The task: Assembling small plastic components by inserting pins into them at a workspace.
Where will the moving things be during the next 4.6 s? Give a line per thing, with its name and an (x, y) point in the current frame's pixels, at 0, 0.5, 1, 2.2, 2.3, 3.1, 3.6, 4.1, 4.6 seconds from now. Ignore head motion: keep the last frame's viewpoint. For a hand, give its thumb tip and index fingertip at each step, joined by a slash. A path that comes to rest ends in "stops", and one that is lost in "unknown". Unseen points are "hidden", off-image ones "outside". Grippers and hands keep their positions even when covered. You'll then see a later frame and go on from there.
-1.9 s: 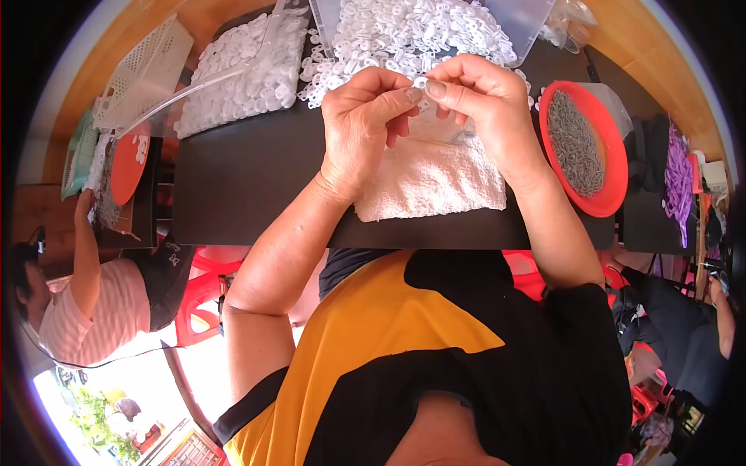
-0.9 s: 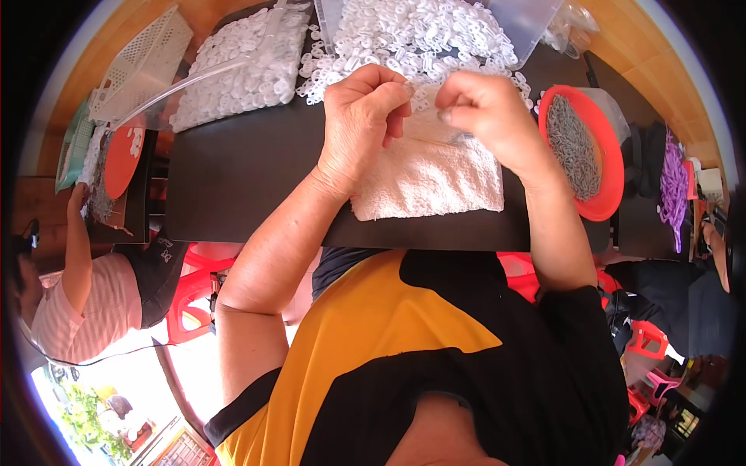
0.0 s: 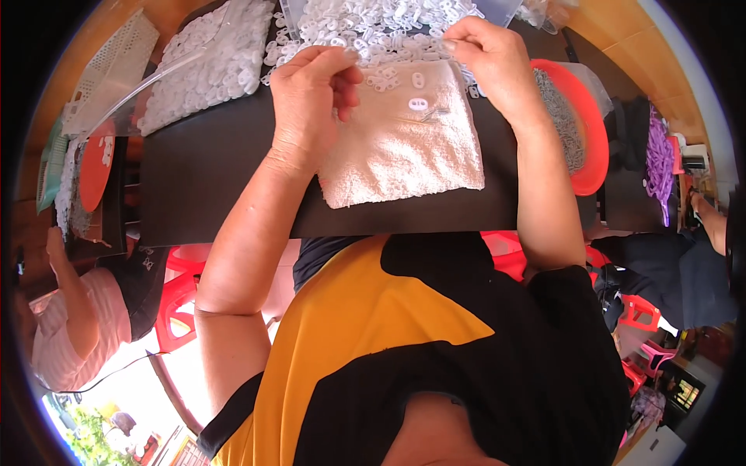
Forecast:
white oval plastic shell: hidden hidden (434, 80) (434, 80) (434, 80) (397, 45) (382, 53) (393, 66) (393, 72)
small white plastic insert: hidden hidden hidden hidden hidden (375, 62) (374, 62) (394, 76) (392, 81)
right hand: (450, 41)/(448, 39) (483, 65)/(478, 51) (458, 70)/(454, 64) (459, 64)/(455, 62) (458, 69)/(455, 67) (403, 50)/(397, 43) (395, 55)/(387, 47) (410, 58)/(398, 55) (407, 64)/(399, 73)

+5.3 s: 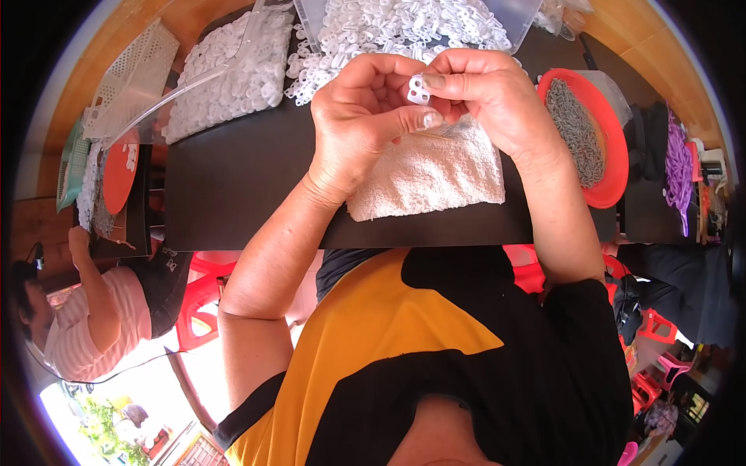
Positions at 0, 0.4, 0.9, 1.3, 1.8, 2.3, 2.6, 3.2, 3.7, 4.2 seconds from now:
white oval plastic shell: (418, 87) (417, 97) (414, 105) (411, 113) (185, 20) hidden hidden hidden hidden hidden
left hand: (431, 106)/(418, 73) (430, 117)/(420, 86) (434, 124)/(416, 101) (433, 126)/(415, 106) (198, 15)/(182, 9) (389, 66)/(383, 60) (389, 80)/(392, 82) (393, 85)/(393, 86) (401, 102)/(399, 95) (393, 77)/(398, 77)
right hand: (430, 78)/(431, 95) (431, 86)/(431, 104) (427, 93)/(425, 111) (425, 99)/(421, 118) (461, 86)/(453, 85) (429, 92)/(422, 88) (432, 80)/(426, 74) (459, 93)/(461, 91) (468, 99)/(467, 93) (436, 81)/(429, 74)

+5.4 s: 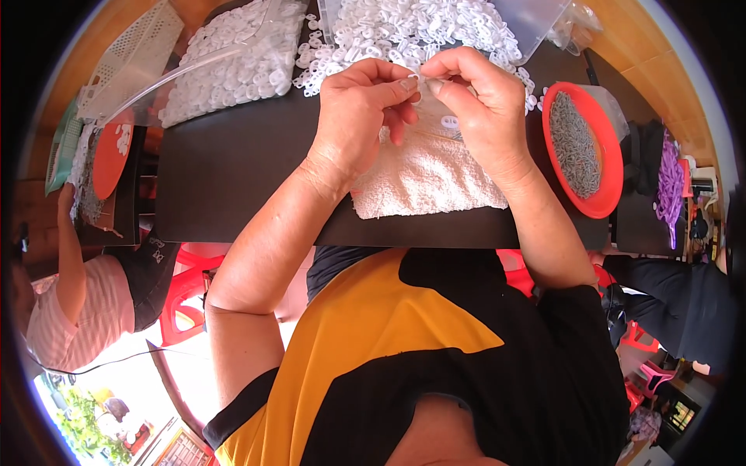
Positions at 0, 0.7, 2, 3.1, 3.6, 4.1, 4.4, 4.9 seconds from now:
white oval plastic shell: (450, 121) (450, 121) (450, 121) (450, 121) (452, 127) (436, 85) (434, 76) (438, 71)
right hand: (442, 83)/(433, 73) (437, 89)/(422, 74) (435, 98)/(427, 90) (465, 87)/(453, 84) (459, 120)/(460, 116) (445, 82)/(444, 81) (446, 73)/(440, 65) (447, 70)/(442, 57)

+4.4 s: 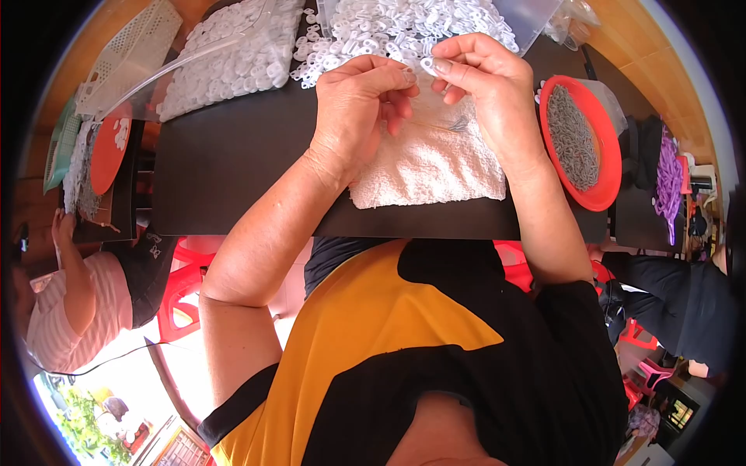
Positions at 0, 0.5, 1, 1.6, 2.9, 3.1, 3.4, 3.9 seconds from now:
white oval plastic shell: (430, 66) (434, 61) (433, 60) (431, 74) (440, 98) stops
small white plastic insert: (410, 72) (411, 72) (420, 74) (411, 127) (415, 133) (424, 111) (417, 73) (418, 71)
left hand: (408, 74)/(407, 77) (406, 72)/(408, 76) (414, 76)/(416, 74) (410, 73)/(417, 85) (407, 132)/(402, 124) (416, 108)/(412, 108) (409, 73)/(408, 77) (415, 74)/(412, 80)
right hand: (443, 63)/(436, 56) (444, 61)/(438, 48) (443, 65)/(437, 53) (446, 70)/(432, 51) (444, 72)/(441, 66) (445, 73)/(439, 69) (427, 80)/(430, 79) (436, 76)/(437, 73)

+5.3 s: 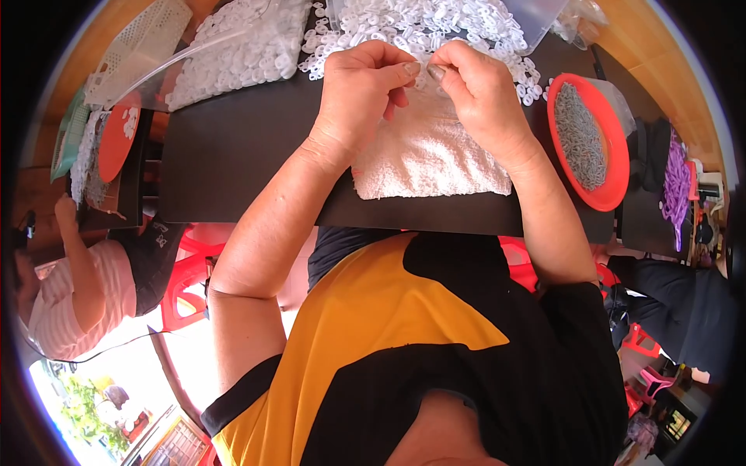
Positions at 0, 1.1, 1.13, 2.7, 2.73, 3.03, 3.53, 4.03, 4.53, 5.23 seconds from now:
white oval plastic shell: (447, 90) (447, 90) (447, 90) (447, 90) (447, 90) (447, 90) (447, 90) (447, 90) (439, 77) (440, 53)
right hand: (444, 72)/(438, 66) (435, 67)/(433, 66) (435, 68)/(434, 67) (441, 79)/(432, 70) (442, 80)/(433, 71) (439, 83)/(428, 73) (436, 80)/(425, 75) (469, 69)/(456, 62) (443, 76)/(442, 74) (450, 57)/(439, 49)

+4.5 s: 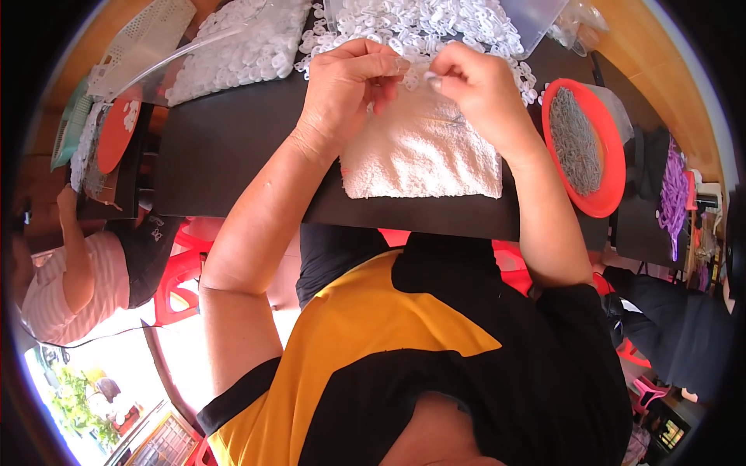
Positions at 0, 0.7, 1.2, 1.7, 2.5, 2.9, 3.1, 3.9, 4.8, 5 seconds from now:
white oval plastic shell: (431, 78) (431, 54) (417, 63) (426, 71) (425, 68) (431, 58) (439, 56) (419, 68) (429, 55) (427, 55)
small white plastic insert: (404, 62) (414, 71) (414, 71) (424, 79) (416, 73) (407, 76) (409, 69) (413, 69) stops
left hand: (398, 60)/(395, 64) (409, 68)/(403, 67) (412, 68)/(404, 66) (429, 88)/(422, 59) (423, 85)/(419, 55) (414, 86)/(409, 54) (416, 79)/(408, 50) (403, 57)/(411, 68) stops
right hand: (435, 78)/(434, 76) (442, 58)/(431, 50) (431, 62)/(424, 57) (442, 62)/(430, 66) (440, 67)/(432, 76) (437, 58)/(435, 61) (449, 53)/(443, 54) (435, 64)/(431, 58) (439, 57)/(426, 43) (437, 58)/(424, 44)

